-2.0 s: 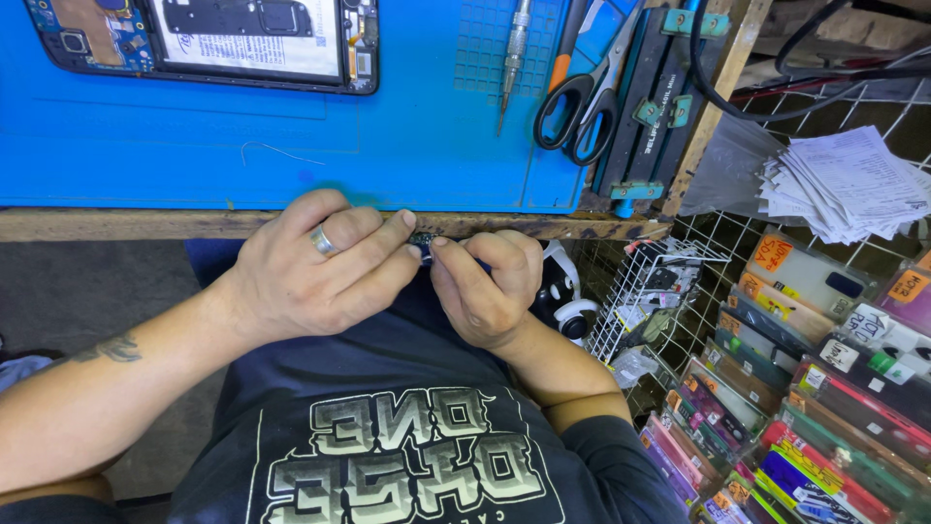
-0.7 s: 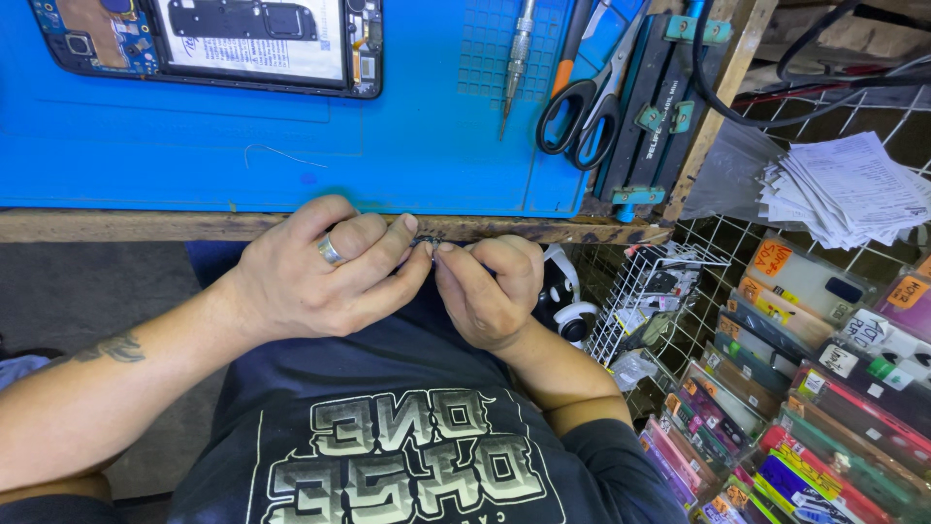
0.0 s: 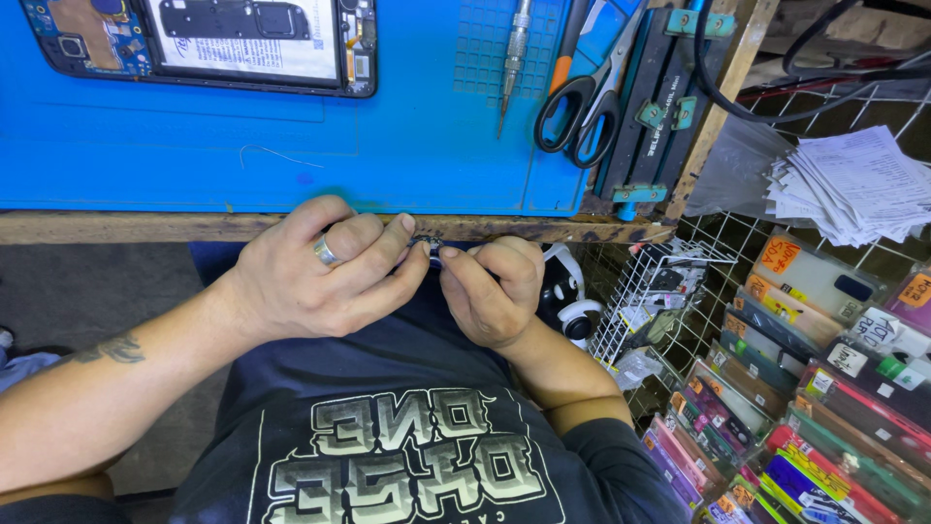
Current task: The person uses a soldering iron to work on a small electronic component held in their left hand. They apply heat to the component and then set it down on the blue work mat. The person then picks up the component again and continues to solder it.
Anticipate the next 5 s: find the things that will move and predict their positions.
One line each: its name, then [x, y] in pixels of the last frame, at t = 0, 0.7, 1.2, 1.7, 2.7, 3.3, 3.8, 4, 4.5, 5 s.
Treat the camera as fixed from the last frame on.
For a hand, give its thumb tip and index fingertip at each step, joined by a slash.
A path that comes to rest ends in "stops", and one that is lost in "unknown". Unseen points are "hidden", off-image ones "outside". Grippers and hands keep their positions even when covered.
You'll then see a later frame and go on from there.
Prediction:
black soldering iron: hidden hidden hidden hidden [629, 214] [608, 193] stops
left hand: [395, 271]/[416, 246] [396, 269]/[417, 254] [403, 274]/[421, 259] [406, 265]/[420, 253] stops
right hand: [447, 255]/[447, 253] [717, 173]/[734, 161] outside outside [724, 197]/[702, 187] [676, 170]/[665, 161] [671, 174]/[662, 162] stops

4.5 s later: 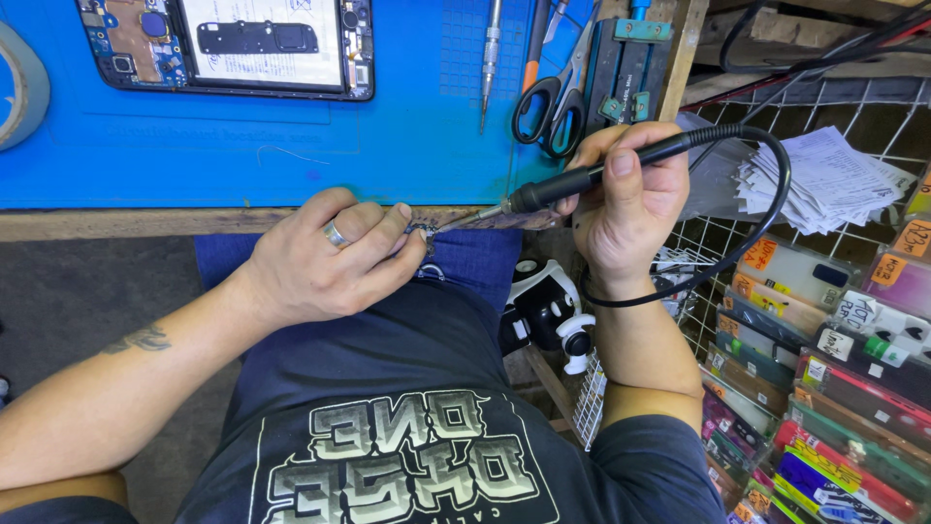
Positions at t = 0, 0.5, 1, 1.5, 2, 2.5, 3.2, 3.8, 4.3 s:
black soldering iron: [575, 180] [574, 182] [573, 183] [572, 185] [582, 197] [576, 223] [572, 228] stops
right hand: [627, 157]/[622, 151] [627, 158]/[625, 152] [625, 160]/[625, 153] [625, 161]/[625, 154] [647, 175]/[643, 170] [634, 229]/[637, 202] [620, 235]/[624, 211] stops

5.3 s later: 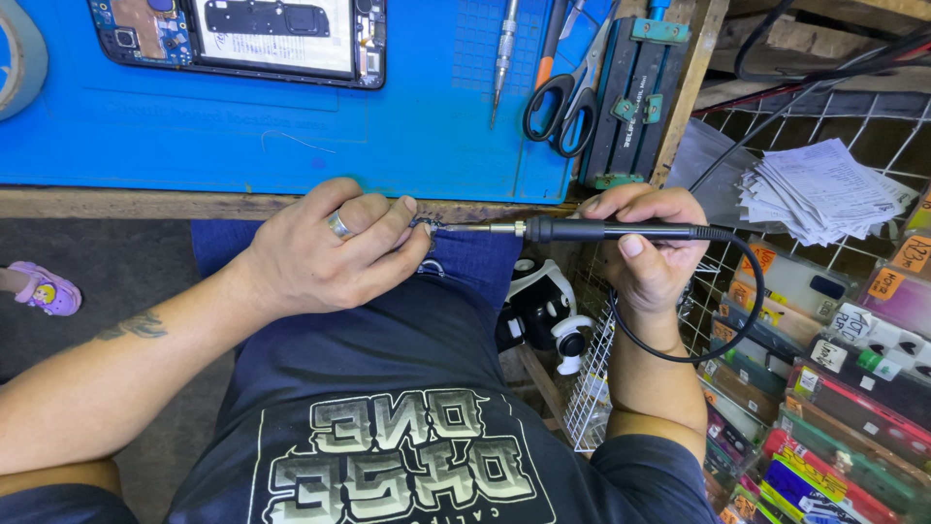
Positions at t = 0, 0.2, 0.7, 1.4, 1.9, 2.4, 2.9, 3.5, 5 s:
small circuit board: [426, 223] [425, 222] [426, 223] [425, 224] [425, 226] [425, 223] [396, 203] [389, 188] [380, 175]
black soldering iron: [580, 230] [581, 228] [589, 224] [593, 222] [596, 220] [620, 201] [624, 185] stops
left hand: [404, 244]/[418, 227] [405, 246]/[418, 229] [404, 247]/[417, 230] [402, 247]/[416, 230] [405, 247]/[417, 231] [394, 238]/[401, 221] [376, 213]/[358, 180] [362, 196]/[349, 178] [357, 190]/[340, 174]
right hand: [629, 239]/[633, 215] [630, 238]/[634, 213] [642, 236]/[644, 208] [650, 233]/[654, 203] [653, 230]/[655, 201] [683, 218]/[680, 192] [691, 212]/[684, 183] [691, 213]/[685, 183] [695, 215]/[689, 189]

